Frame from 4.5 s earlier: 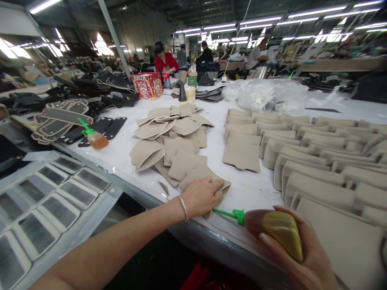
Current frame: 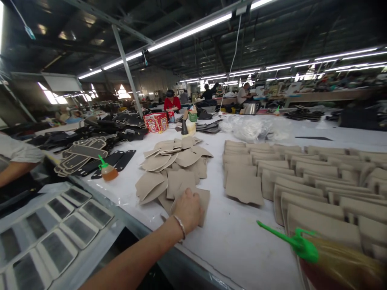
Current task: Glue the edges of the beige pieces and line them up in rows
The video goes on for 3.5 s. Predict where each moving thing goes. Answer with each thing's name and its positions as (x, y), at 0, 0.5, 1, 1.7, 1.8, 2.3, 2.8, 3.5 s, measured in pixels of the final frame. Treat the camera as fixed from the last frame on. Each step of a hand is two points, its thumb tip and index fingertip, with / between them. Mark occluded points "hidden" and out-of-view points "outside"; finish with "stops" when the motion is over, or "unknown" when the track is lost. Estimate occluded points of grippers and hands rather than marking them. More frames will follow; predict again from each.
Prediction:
amber glue bottle with green nozzle: hidden hidden hidden (263, 236) (264, 231) (264, 239) (265, 254) (264, 253)
beige leather piece: (195, 205) (188, 200) (202, 215) (199, 213) stops
left hand: (202, 208)/(197, 201) (208, 210)/(206, 202) (212, 220)/(216, 222) (214, 223)/(217, 222) (215, 224)/(218, 222) (213, 224)/(217, 221) (213, 224)/(218, 217) (213, 224)/(218, 216)

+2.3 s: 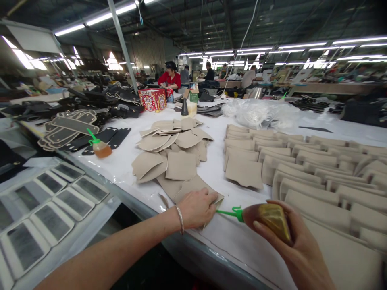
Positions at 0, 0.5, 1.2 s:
amber glue bottle with green nozzle: (266, 220) (264, 232) (263, 232)
right hand: (258, 215)/(269, 202) (256, 231)/(265, 212) (255, 235)/(266, 216)

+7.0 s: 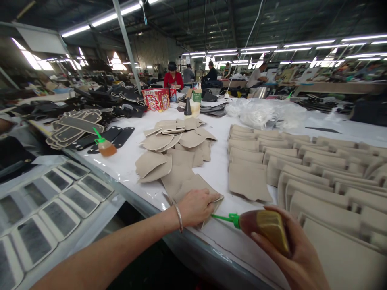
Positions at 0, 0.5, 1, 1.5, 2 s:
amber glue bottle with green nozzle: (264, 228) (264, 229) (260, 239) (264, 232) (268, 216)
right hand: (255, 225)/(266, 207) (254, 235)/(265, 215) (254, 237)/(261, 217) (254, 236)/(265, 216) (261, 219)/(274, 203)

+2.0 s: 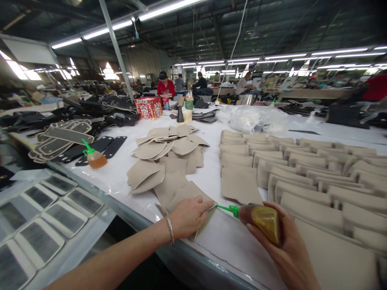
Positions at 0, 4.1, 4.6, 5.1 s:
amber glue bottle with green nozzle: (260, 220) hidden (338, 268) (298, 243)
beige leather piece: (192, 199) (240, 185) stops
beige leather piece: (169, 188) (174, 189) (194, 205) (190, 202)
left hand: (207, 211)/(217, 206) (187, 197)/(191, 198) (204, 228)/(205, 220) (206, 215)/(207, 213)

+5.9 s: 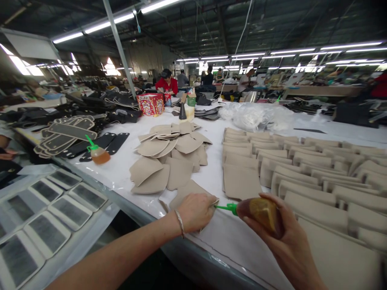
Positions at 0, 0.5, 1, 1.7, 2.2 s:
amber glue bottle with green nozzle: (259, 213) (259, 217) (258, 232) (259, 229) (262, 214)
right hand: (249, 215)/(260, 197) (250, 220)/(260, 202) (249, 235)/(256, 212) (251, 234)/(260, 213) (255, 215)/(268, 198)

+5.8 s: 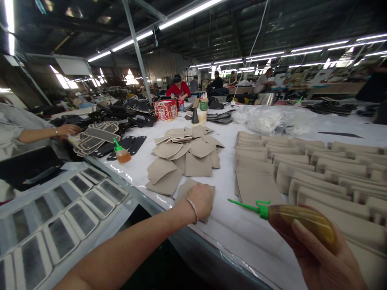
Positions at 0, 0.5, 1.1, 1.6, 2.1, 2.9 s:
amber glue bottle with green nozzle: (299, 226) (297, 226) (267, 213) (252, 203) (251, 207) (249, 218)
left hand: (207, 203)/(205, 192) (211, 208)/(204, 191) (204, 201)/(215, 195) (205, 201)/(216, 196) (206, 201)/(217, 195) (208, 202)/(214, 197)
right hand: (292, 224)/(300, 206) (290, 221)/(297, 206) (259, 215)/(275, 197) (243, 205)/(255, 189) (243, 206)/(254, 192) (240, 217)/(251, 205)

